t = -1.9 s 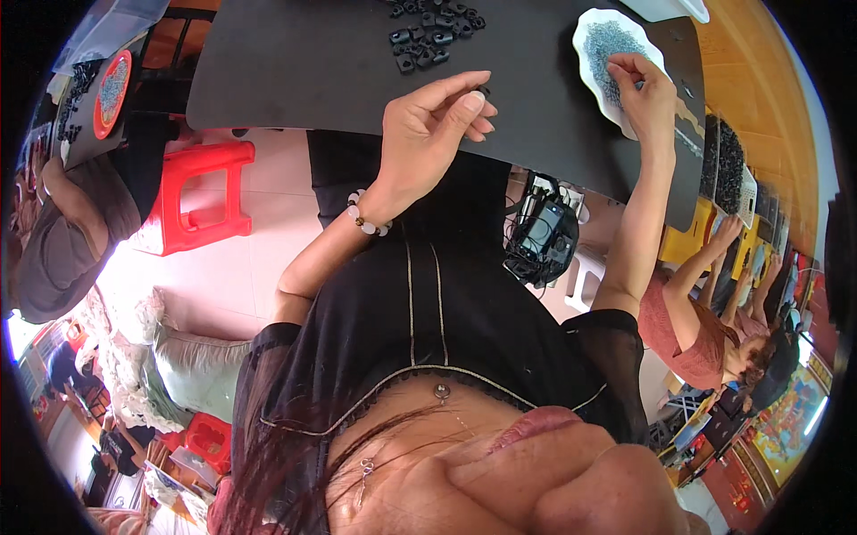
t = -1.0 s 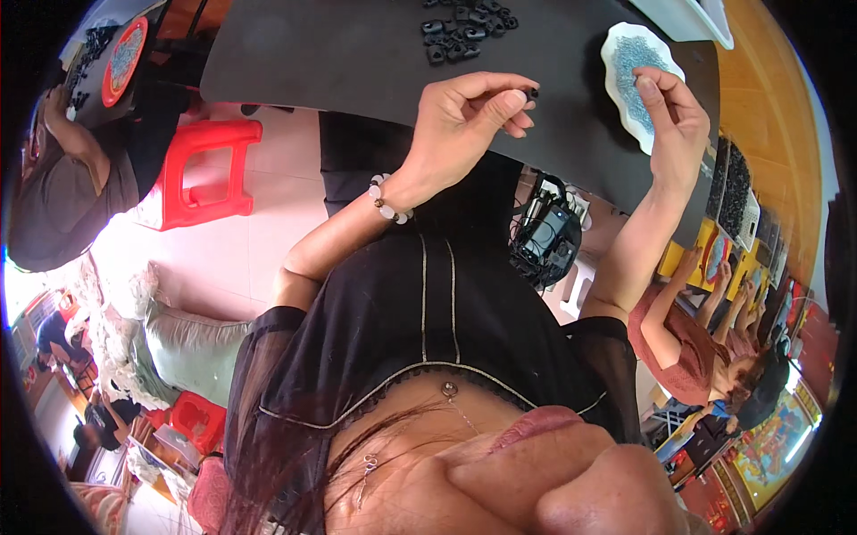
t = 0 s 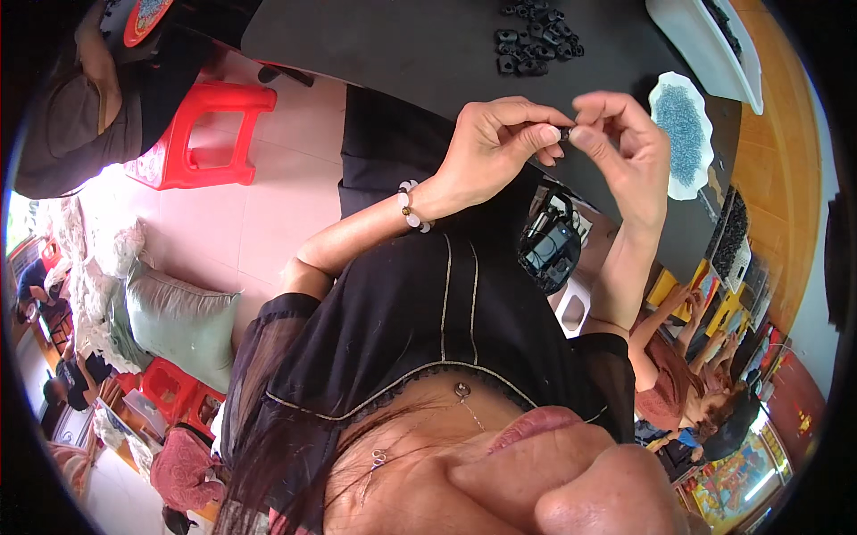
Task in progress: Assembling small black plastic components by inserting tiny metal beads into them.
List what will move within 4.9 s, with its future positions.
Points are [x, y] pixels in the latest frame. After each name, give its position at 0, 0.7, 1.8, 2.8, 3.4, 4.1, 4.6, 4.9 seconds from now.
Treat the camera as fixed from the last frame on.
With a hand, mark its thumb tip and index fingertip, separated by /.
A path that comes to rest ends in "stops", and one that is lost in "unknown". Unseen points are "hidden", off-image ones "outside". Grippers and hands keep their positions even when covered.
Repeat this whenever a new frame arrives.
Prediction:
black plastic plunger: [564, 134] [559, 116] [556, 151] [567, 132] hidden hidden hidden hidden
small metal spring: [569, 134] [563, 116] hidden hidden hidden hidden hidden hidden
black plastic housing: hidden [598, 71] [562, 153] [578, 133] hidden hidden hidden hidden
black plastic plunger: hidden hidden hidden hidden [575, 44] [568, 120] [574, 133] [568, 134]
left hand: [557, 133]/[567, 120] [551, 118]/[561, 109] [536, 138]/[562, 139] [556, 134]/[573, 124] [537, 123]/[558, 115] [562, 121]/[566, 102] [574, 129]/[577, 124] [569, 128]/[571, 127]
right hand: [578, 125]/[581, 108] [602, 73]/[603, 70] [560, 151]/[568, 158] [591, 130]/[590, 135] [587, 54]/[588, 35] [579, 126]/[573, 110] [692, 136]/[692, 126] [685, 131]/[686, 122]

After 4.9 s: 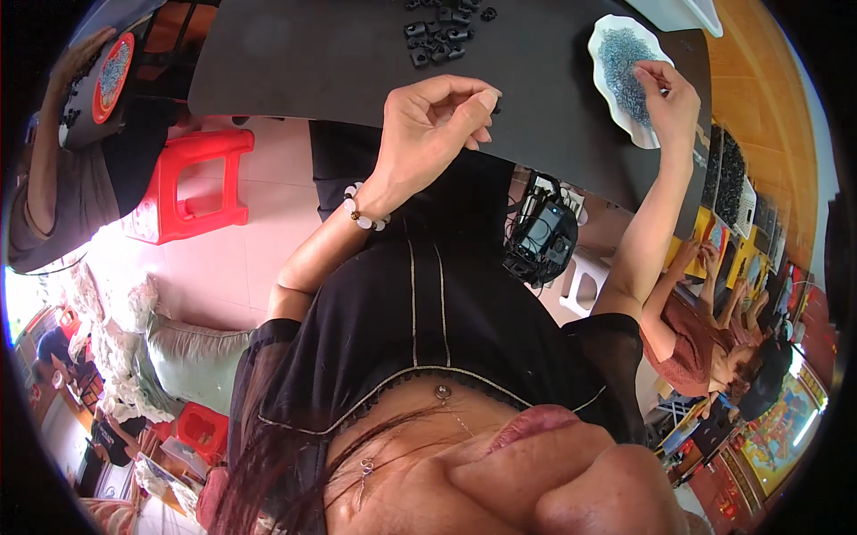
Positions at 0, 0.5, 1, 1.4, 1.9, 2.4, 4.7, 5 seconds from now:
black plastic plunger: [495, 106] [511, 99] [487, 98] [480, 102] [476, 106] [459, 99] [485, 139] [495, 121]
small metal spring: hidden [615, 70] [496, 95] [482, 101] [476, 106] hidden hidden hidden
black plastic housing: hidden hidden hidden hidden hidden hidden [497, 137] [506, 118]
left hand: [489, 99]/[497, 98] [501, 101]/[508, 92] [466, 105]/[479, 85] [461, 108]/[473, 88] [460, 112]/[470, 94] [447, 106]/[456, 86] [461, 132]/[483, 129] [473, 121]/[486, 112]
right hand: [641, 73]/[640, 63] [619, 76]/[619, 62] [506, 102]/[514, 91] [502, 107]/[497, 97] [503, 107]/[492, 97] [477, 109]/[461, 86] [492, 136]/[496, 138] [504, 115]/[508, 114]

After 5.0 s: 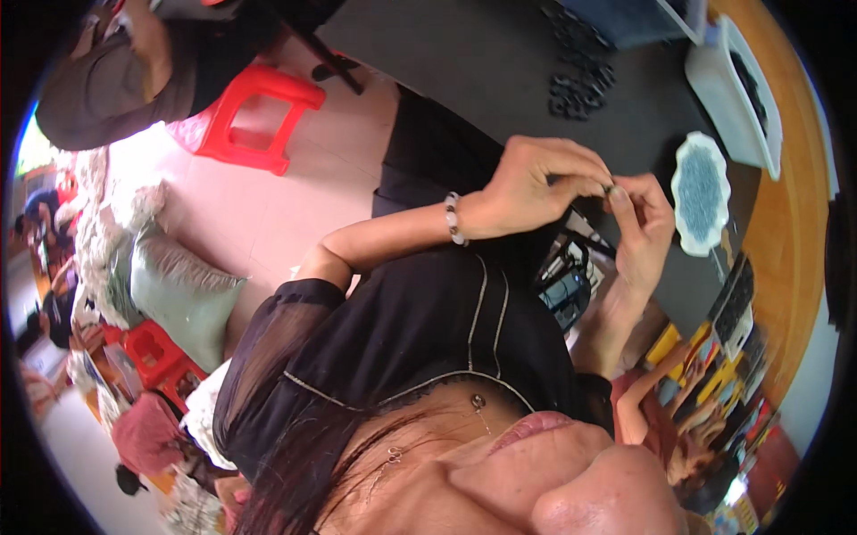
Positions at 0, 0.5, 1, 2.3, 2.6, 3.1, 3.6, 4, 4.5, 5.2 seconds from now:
black plastic plunger: [605, 189] [594, 187] [598, 195] [591, 198] [590, 205] [591, 181] [596, 210] [593, 194] hidden hidden
black plastic housing: [611, 190] [603, 190] [607, 199] [598, 200] [595, 206] [602, 185] [603, 213] [605, 197] hidden hidden
left hand: [591, 181]/[605, 180] [583, 195]/[595, 177] [590, 199]/[604, 185] [582, 201]/[598, 188] [570, 198]/[596, 192] [588, 189]/[600, 174] [591, 211]/[610, 198] [590, 201]/[603, 185] [590, 176]/[596, 170] [592, 170]/[584, 168]
right hand: [612, 187]/[612, 187] [607, 189]/[608, 181] [613, 204]/[613, 201] [600, 203]/[604, 204] [594, 206]/[600, 212] [626, 195]/[606, 176] [625, 212]/[581, 183] [635, 209]/[594, 183] [718, 150]/[717, 142] [618, 88]/[620, 76]

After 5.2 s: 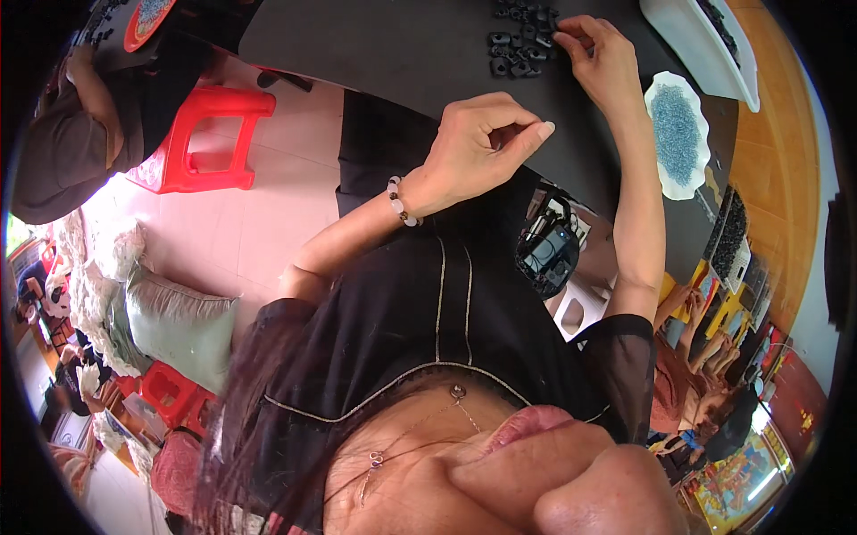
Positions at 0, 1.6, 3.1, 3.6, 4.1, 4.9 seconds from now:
black plastic plunger: [552, 37] [556, 137] [563, 129] [562, 128] [556, 125] [549, 123]
left hand: [545, 133]/[536, 131] [555, 134]/[559, 125] [560, 133]/[564, 123] [559, 129]/[563, 123] [553, 126]/[557, 118] [547, 124]/[549, 116]
right hand: [565, 36]/[565, 22] [614, 150]/[618, 129] [685, 136]/[684, 133] [682, 133]/[686, 132] [713, 153]/[712, 148] [688, 155]/[691, 154]

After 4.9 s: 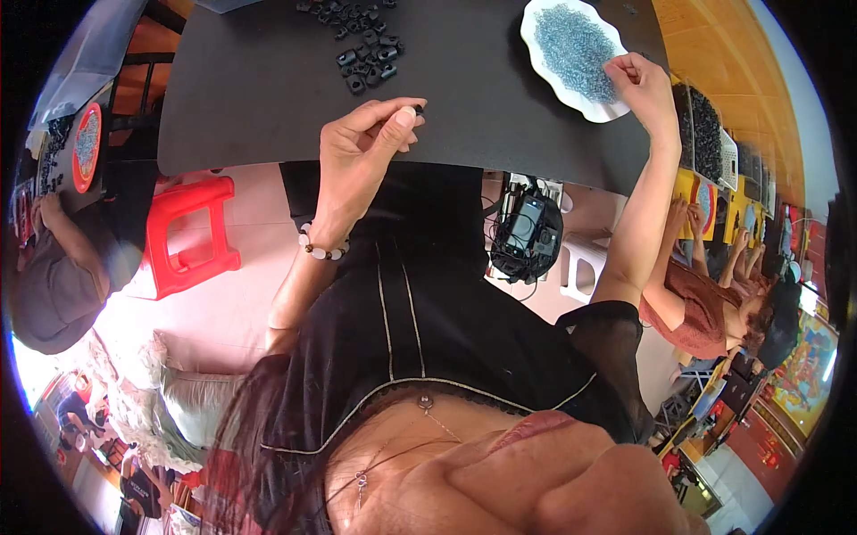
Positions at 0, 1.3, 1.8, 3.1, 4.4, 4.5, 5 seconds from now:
black plastic plunger: [418, 110] [418, 110] [442, 123] [386, 126] [429, 143] [432, 146] [432, 152]
small metal spring: hidden [606, 42] [454, 115] [389, 124] hidden hidden hidden
black plastic housing: hidden hidden hidden [404, 40] [440, 139] [442, 143] [438, 149]
left hand: [412, 113]/[419, 102] [412, 116]/[418, 102] [430, 132]/[438, 110] [381, 137]/[389, 113] [427, 152]/[428, 128] [426, 154]/[429, 131] [411, 155]/[426, 141]
right hand: [608, 69]/[612, 67] [609, 43]/[607, 38] [466, 114]/[460, 100] [417, 43]/[417, 31] [445, 142]/[448, 135] [443, 147]/[450, 141] [439, 150]/[447, 149]

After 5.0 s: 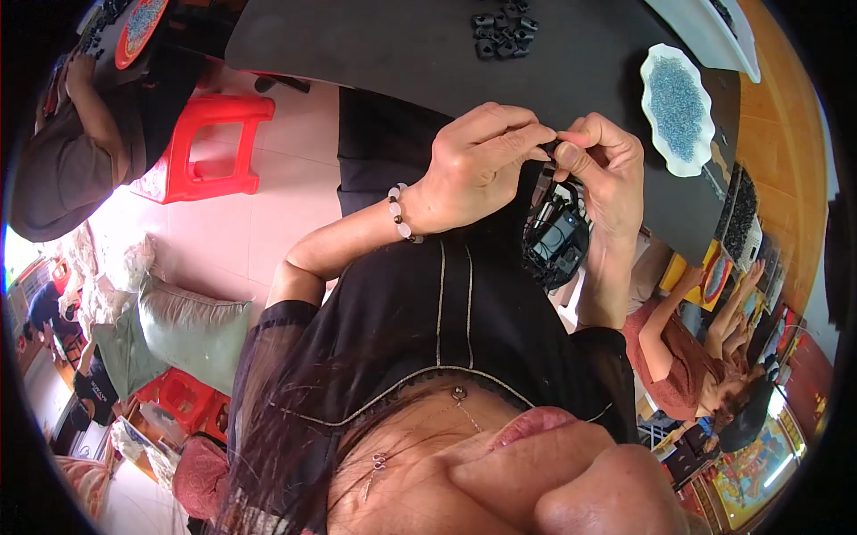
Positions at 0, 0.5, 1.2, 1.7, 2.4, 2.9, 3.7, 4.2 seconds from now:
black plastic plunger: [548, 146] [543, 126] [550, 140] hidden hidden hidden hidden hidden
black plastic housing: [554, 146] [554, 126] [560, 142] hidden hidden hidden hidden hidden
black plastic plunger: hidden hidden hidden hidden [525, 22] [525, 23] [568, 125] [572, 126]
left hand: [522, 140]/[551, 134] [528, 123]/[546, 111] [544, 143]/[562, 126] [526, 111]/[530, 92] [513, 114]/[524, 107] [518, 110]/[530, 105] [553, 123]/[557, 112] [558, 124]/[567, 114]
right hand: [554, 147]/[561, 149] [558, 130]/[559, 123] [583, 135]/[536, 122] unknown

